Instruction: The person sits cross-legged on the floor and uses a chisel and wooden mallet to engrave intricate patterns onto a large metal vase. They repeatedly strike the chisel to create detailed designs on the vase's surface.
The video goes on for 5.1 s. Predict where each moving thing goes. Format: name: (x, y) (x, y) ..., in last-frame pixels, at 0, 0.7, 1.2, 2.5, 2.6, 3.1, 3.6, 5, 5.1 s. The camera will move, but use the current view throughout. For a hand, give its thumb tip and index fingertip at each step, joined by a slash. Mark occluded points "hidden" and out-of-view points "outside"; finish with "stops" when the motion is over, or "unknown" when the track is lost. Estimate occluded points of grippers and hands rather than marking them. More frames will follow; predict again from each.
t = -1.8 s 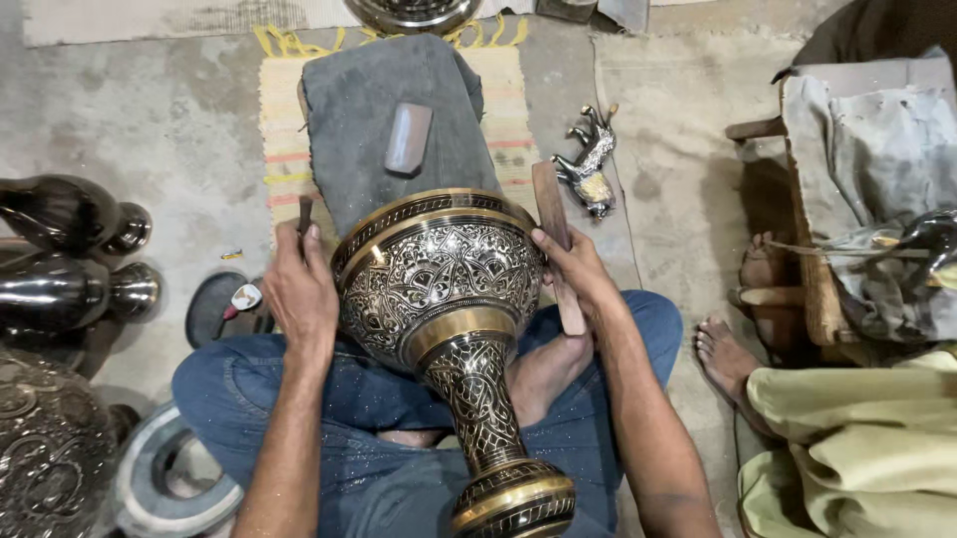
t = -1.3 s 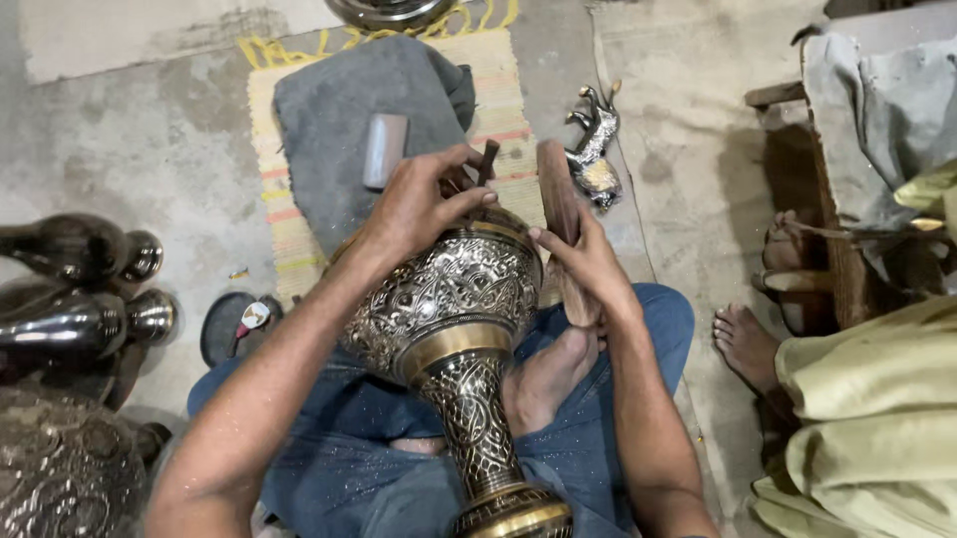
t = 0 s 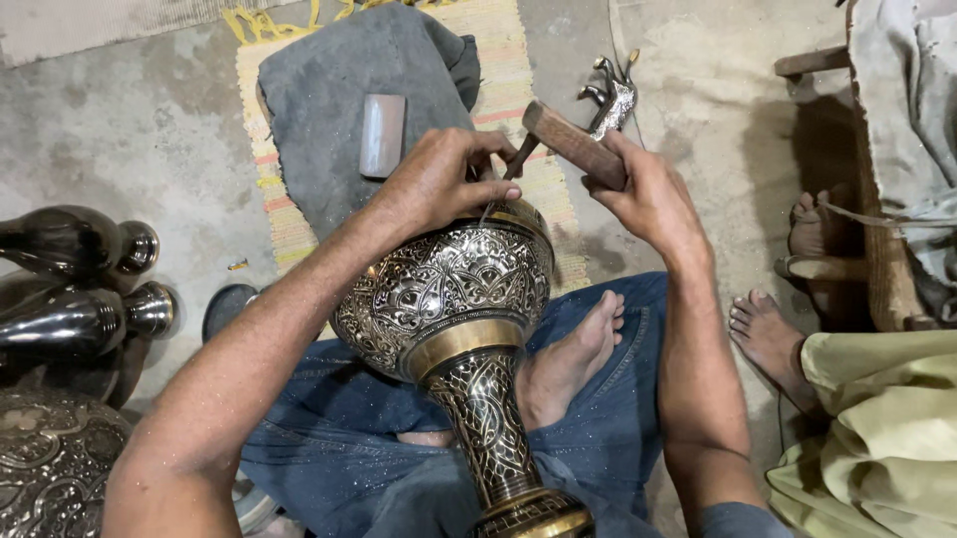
small metal chisel: (511, 169) (510, 169) (512, 161) (507, 156) (507, 159) (503, 156) (498, 160) (489, 155) (490, 154)
wooden stick mallet: (583, 151) (590, 133) (610, 103) (576, 135) (599, 106) (596, 106) (570, 132) (592, 81) (565, 120)
left hand: (513, 196)/(510, 169) (513, 194)/(511, 168) (509, 193)/(510, 156) (507, 186)/(510, 158) (507, 188)/(507, 156) (502, 190)/(501, 156) (498, 188)/(497, 152) (492, 183)/(493, 152) (488, 185)/(491, 152)
right hand: (588, 182)/(591, 154) (590, 181)/(595, 150) (589, 170)/(598, 132) (592, 169)/(600, 145) (594, 168)/(599, 140) (588, 163)/(594, 131) (595, 170)/(596, 138) (584, 159)/(590, 115) (588, 164)/(588, 119)

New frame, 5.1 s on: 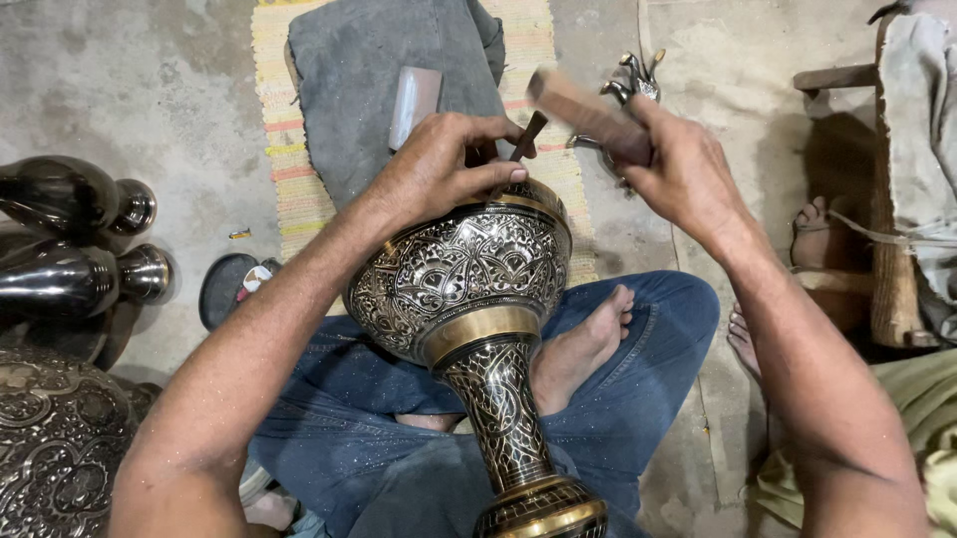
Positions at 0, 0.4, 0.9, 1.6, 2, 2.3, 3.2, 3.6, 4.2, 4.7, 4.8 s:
small metal chisel: (522, 146) (517, 146) (513, 144) (506, 140) (505, 141) (503, 144) (501, 141) (493, 140) (491, 137) stops
wooden stick mallet: (597, 120) (593, 120) (616, 86) (598, 91) (613, 69) (578, 113) (598, 76) (595, 68) (566, 99) (581, 53) (552, 94)
left hand: (518, 177)/(522, 145) (514, 176)/(515, 142) (511, 177)/(510, 142) (507, 175)/(508, 139) (503, 175)/(504, 140) (500, 175)/(499, 137) (498, 174)/(495, 137) (497, 171)/(493, 134) (491, 173)/(491, 140) (489, 170)/(479, 134) (489, 170)/(479, 130)
right hand: (615, 165)/(620, 121) (616, 165)/(619, 121) (617, 159)/(621, 103) (603, 156)/(609, 101) (609, 151)/(608, 102) (614, 156)/(618, 122) (610, 148)/(617, 93) (605, 141)/(602, 92) (606, 141)/(602, 89) (601, 130)/(602, 94) (593, 136)/(590, 97)

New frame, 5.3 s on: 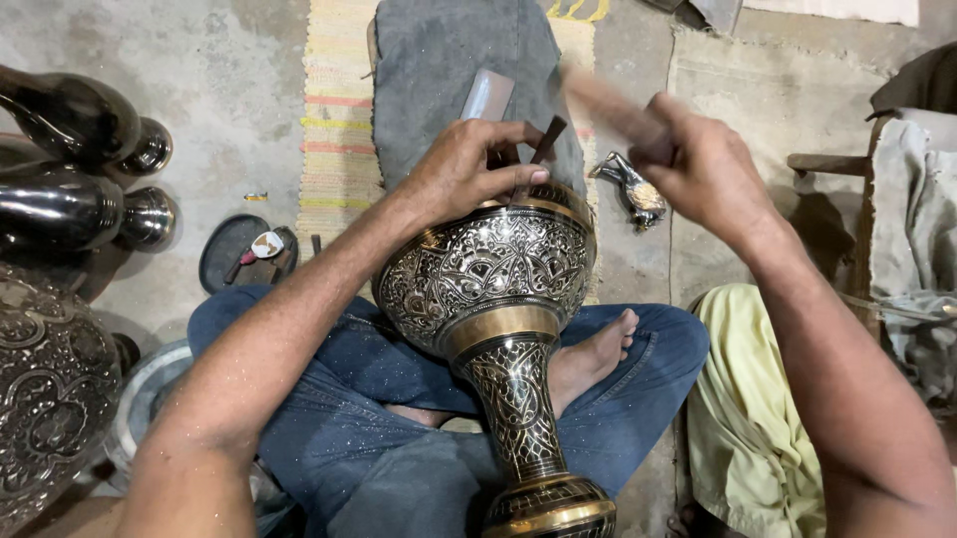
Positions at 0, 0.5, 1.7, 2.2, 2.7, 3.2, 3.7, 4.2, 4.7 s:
small metal chisel: (541, 151) (542, 152) (534, 152) (527, 151) (521, 149) (518, 149) (514, 148) (510, 148) (504, 149)
wooden stick mallet: (619, 115) (648, 75) (630, 92) (616, 99) (591, 109) (615, 69) (575, 111) (582, 79) (564, 78)
left hand: (543, 179)/(542, 145) (540, 180)/(542, 150) (532, 185)/(535, 160) (529, 182)/(534, 155) (522, 180)/(522, 157) (517, 178)/(521, 156) (516, 179)/(520, 159) (510, 182)/(508, 157) (506, 179)/(502, 152)
right hand: (638, 169)/(646, 127) (631, 161)/(641, 117) (627, 162)/(636, 114) (618, 156)/(638, 131) (623, 159)/(628, 115) (609, 155)/(620, 116) (612, 152)/(614, 124) (614, 142)/(618, 103) (593, 142)/(596, 97)

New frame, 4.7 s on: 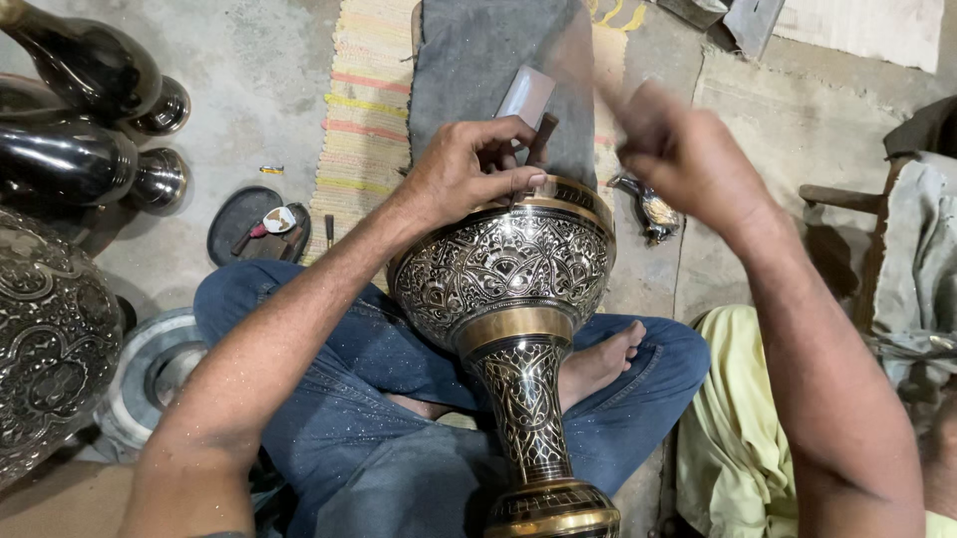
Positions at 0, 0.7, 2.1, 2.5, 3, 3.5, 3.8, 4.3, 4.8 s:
small metal chisel: (537, 151) (531, 154) (516, 152) (516, 150) (517, 149) (510, 153) stops
wooden stick mallet: (606, 87) (593, 116) (607, 65) (587, 68) (572, 80) (581, 57) (575, 103) (604, 51) (576, 107)
left hand: (536, 182)/(532, 154) (529, 182)/(527, 160) (518, 181)/(516, 157) stops
right hand: (626, 154)/(635, 110) (632, 157)/(642, 115) (616, 146)/(625, 108) (615, 144)/(621, 105) (608, 140)/(611, 95) (611, 123)/(629, 83) (620, 137)/(623, 105) (612, 139)/(620, 103) (619, 139)/(625, 109)

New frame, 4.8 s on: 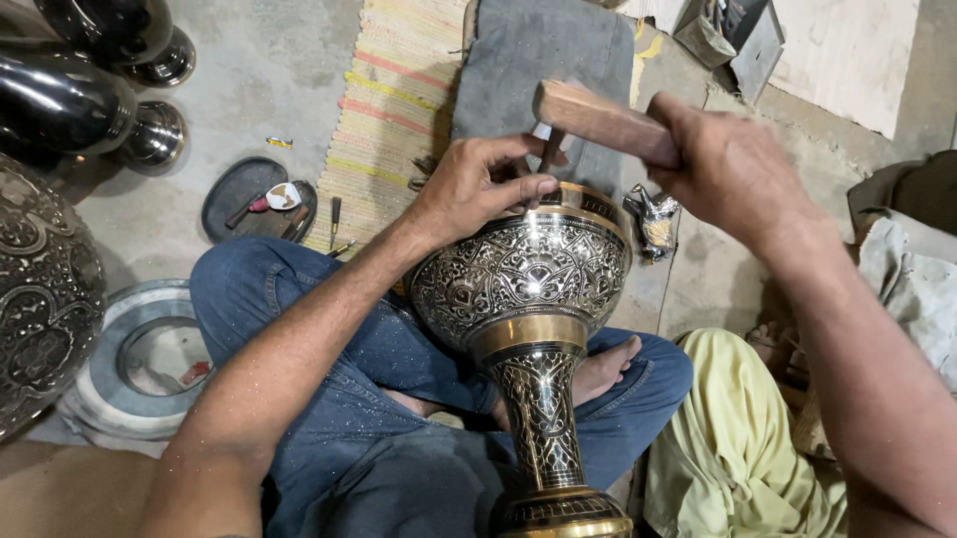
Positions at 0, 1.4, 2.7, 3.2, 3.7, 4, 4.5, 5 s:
small metal chisel: (547, 157) (539, 158) (526, 161) (522, 163) (512, 161) (509, 159) stops
wooden stick mallet: (613, 126) (634, 67) (607, 69) (573, 118) (575, 80) (558, 109) (572, 78) (568, 90)
left hand: (549, 188)/(552, 167) (540, 192)/(540, 169) (530, 192)/(531, 171) (526, 190)/(524, 180) (518, 189)/(519, 170) (520, 195)/(515, 174) (513, 189)/(517, 166) (511, 190)/(512, 166)
right hand: (651, 163)/(660, 135) (637, 152)/(646, 114) (622, 144)/(630, 106) (626, 145)/(630, 115) (622, 140)/(625, 105) (610, 140)/(610, 104) (598, 125)/(614, 83) (619, 129)/(621, 99)

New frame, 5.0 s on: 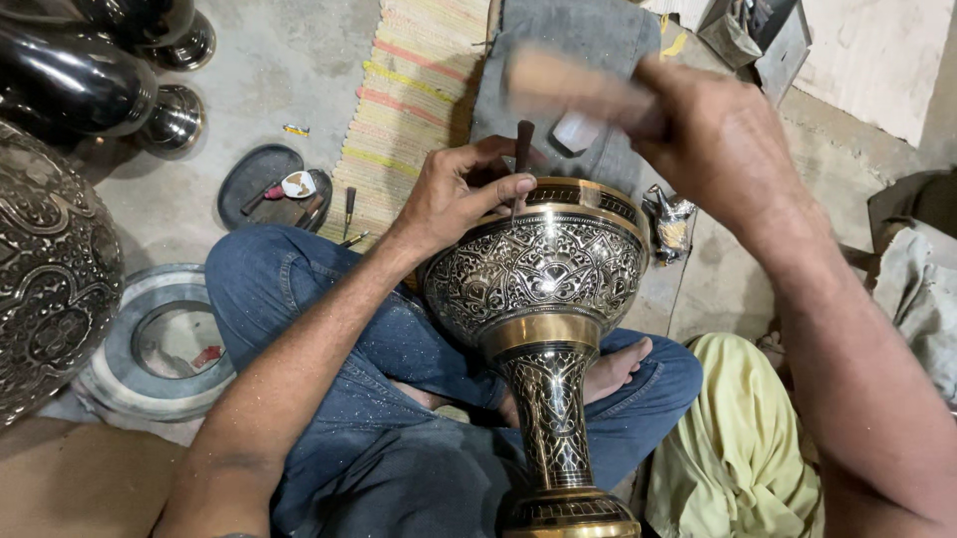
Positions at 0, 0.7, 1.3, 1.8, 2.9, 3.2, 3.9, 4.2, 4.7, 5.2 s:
small metal chisel: (520, 160) (516, 165) (509, 165) (510, 169) (380, 218) (415, 186) (589, 136) (672, 170) (684, 200) (681, 196)
wooden stick mallet: (589, 93) (596, 64) (579, 78) (583, 71) (651, 175) (676, 230) (630, 288) (684, 268) (693, 222) (727, 201)
left hand: (528, 190)/(529, 167) (523, 195)/(522, 175) (516, 195)/(521, 174) (515, 196)/(520, 175) (395, 214)/(397, 202) (428, 197)/(421, 177) (586, 152)/(584, 127) (662, 194)/(665, 169) (680, 227)/(679, 199) (671, 223)/(679, 192)
right hand: (639, 133)/(643, 103) (619, 133)/(628, 106) (627, 133)/(628, 104) (622, 129)/(618, 100) (623, 208)/(647, 202) (645, 239)/(646, 245) (634, 267)/(608, 267) (661, 264)/(659, 260) (671, 251)/(697, 228) (703, 233)/(723, 217)

